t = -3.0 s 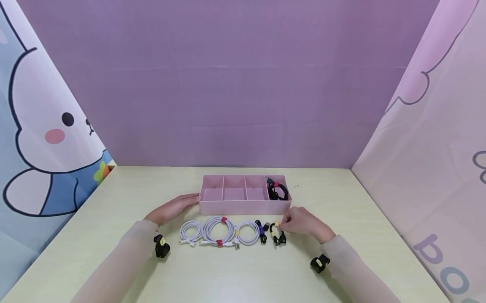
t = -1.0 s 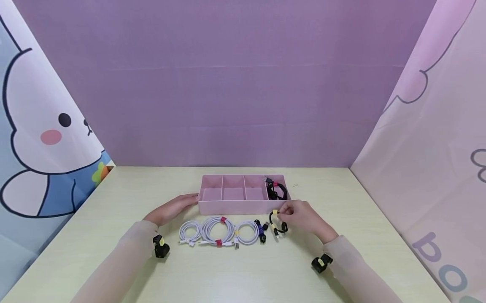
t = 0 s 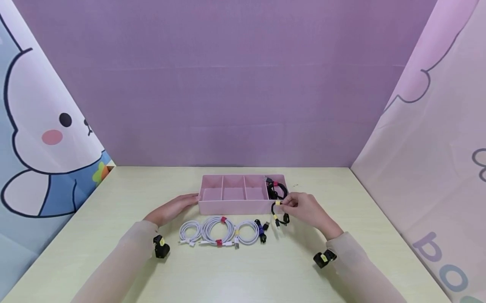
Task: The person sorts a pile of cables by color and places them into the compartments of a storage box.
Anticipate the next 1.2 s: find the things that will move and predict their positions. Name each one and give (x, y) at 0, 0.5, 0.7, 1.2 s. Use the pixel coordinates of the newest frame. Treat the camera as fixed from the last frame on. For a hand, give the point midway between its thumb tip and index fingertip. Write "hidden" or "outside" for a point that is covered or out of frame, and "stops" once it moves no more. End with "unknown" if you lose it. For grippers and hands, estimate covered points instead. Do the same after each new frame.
black cable with yellow ties: (280, 213) (281, 206) (281, 203) (281, 197)
right hand: (280, 208) (281, 201) (282, 198) (281, 193)

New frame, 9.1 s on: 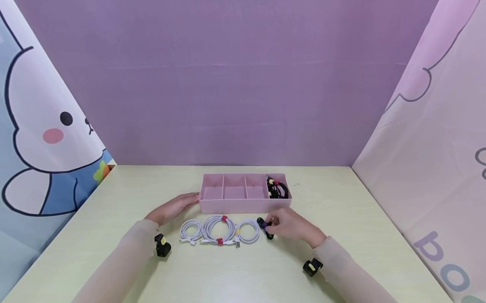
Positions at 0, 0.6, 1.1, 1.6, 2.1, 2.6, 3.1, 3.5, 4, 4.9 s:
black cable with blue tie: (265, 228) (267, 226) (271, 225) (270, 225) (270, 224) (272, 221) (272, 216) (274, 212) (276, 206) (278, 197)
right hand: (265, 229) (265, 230) (269, 228) (269, 229) (268, 228) (270, 224) (271, 220) (272, 216) (274, 210) (277, 201)

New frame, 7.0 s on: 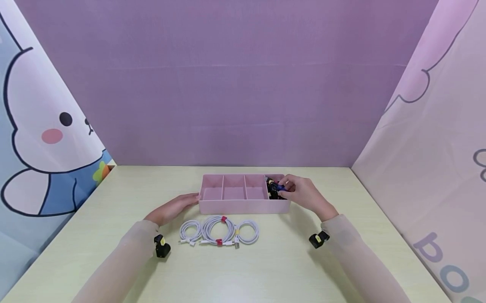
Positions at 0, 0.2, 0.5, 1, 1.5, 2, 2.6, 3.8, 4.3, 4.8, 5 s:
right hand: (278, 191) (277, 191) (277, 192) (280, 190) (281, 191) (278, 193) (270, 198) (258, 214) (255, 222) (253, 227) (253, 228)

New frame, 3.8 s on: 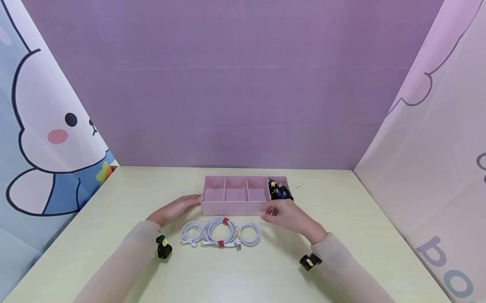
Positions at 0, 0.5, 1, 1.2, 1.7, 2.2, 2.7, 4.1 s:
right hand: (260, 215) (257, 224) (255, 228) (255, 230) (255, 232) (255, 233) (257, 229) (256, 222)

